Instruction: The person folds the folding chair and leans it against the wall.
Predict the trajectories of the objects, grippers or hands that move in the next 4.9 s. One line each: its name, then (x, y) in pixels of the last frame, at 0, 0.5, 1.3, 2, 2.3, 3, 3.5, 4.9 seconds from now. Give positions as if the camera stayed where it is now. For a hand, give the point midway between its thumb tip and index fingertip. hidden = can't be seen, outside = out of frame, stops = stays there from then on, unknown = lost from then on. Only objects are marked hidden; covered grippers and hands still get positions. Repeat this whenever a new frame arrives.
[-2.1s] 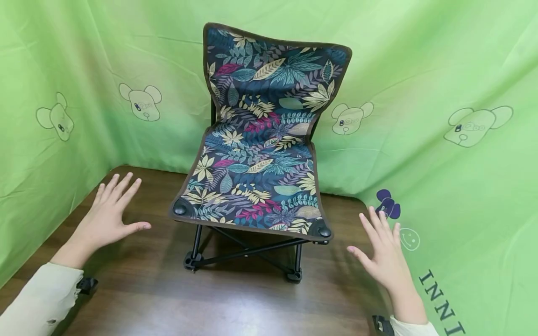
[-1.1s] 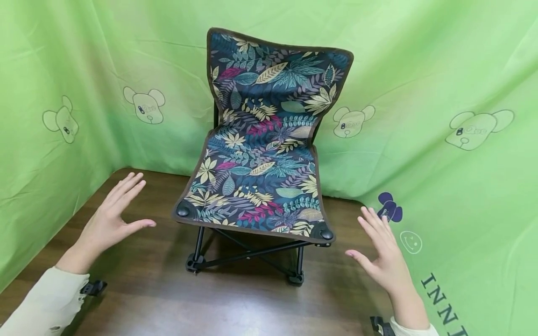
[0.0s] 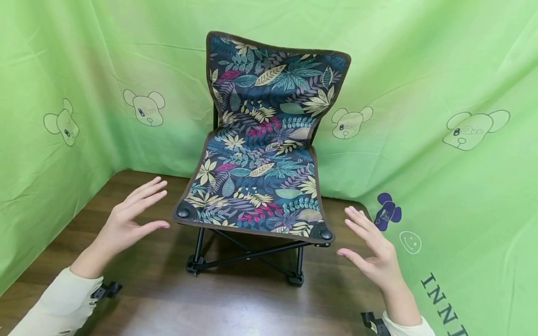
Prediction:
left hand: (181, 210) (188, 208) (197, 211) (201, 215) (202, 217) (212, 213) (216, 207) (213, 194)
right hand: (356, 237) (349, 236) (338, 236) (334, 235) (333, 237) (333, 231) (332, 227) (318, 219)

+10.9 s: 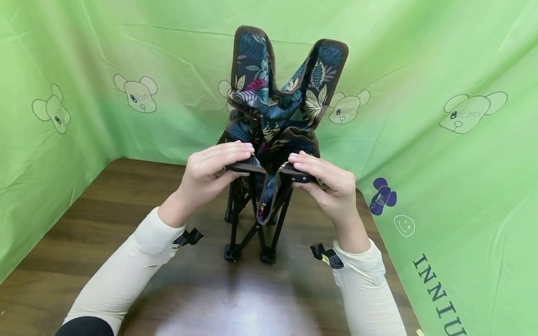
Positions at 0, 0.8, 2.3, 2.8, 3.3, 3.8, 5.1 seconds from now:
left hand: (264, 164) (273, 159) (276, 162) (277, 163) (273, 162) (249, 161) (241, 204)
right hand: (307, 175) (307, 169) (304, 168) (304, 168) (313, 168) (329, 171) (326, 192)

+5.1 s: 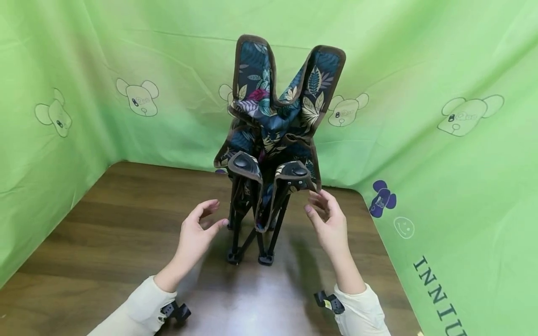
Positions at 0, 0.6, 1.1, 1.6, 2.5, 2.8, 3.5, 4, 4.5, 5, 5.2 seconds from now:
left hand: (238, 211) (246, 220) (251, 224) (255, 227) (255, 227) (255, 224) stops
right hand: (324, 198) (309, 210) (297, 219) (290, 225) stops

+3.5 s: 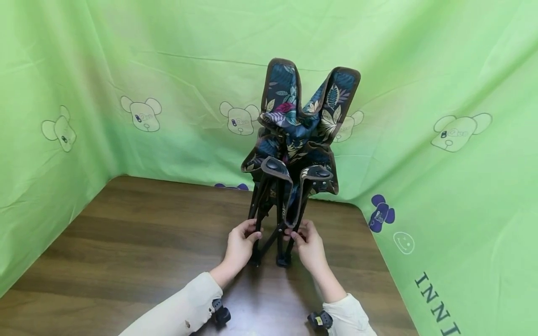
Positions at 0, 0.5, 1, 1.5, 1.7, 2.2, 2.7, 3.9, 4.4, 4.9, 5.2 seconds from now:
leaf-patterned folding chair: (293, 159) (294, 157) (294, 155) (294, 154) (295, 153) (295, 151) (296, 152) (296, 151) stops

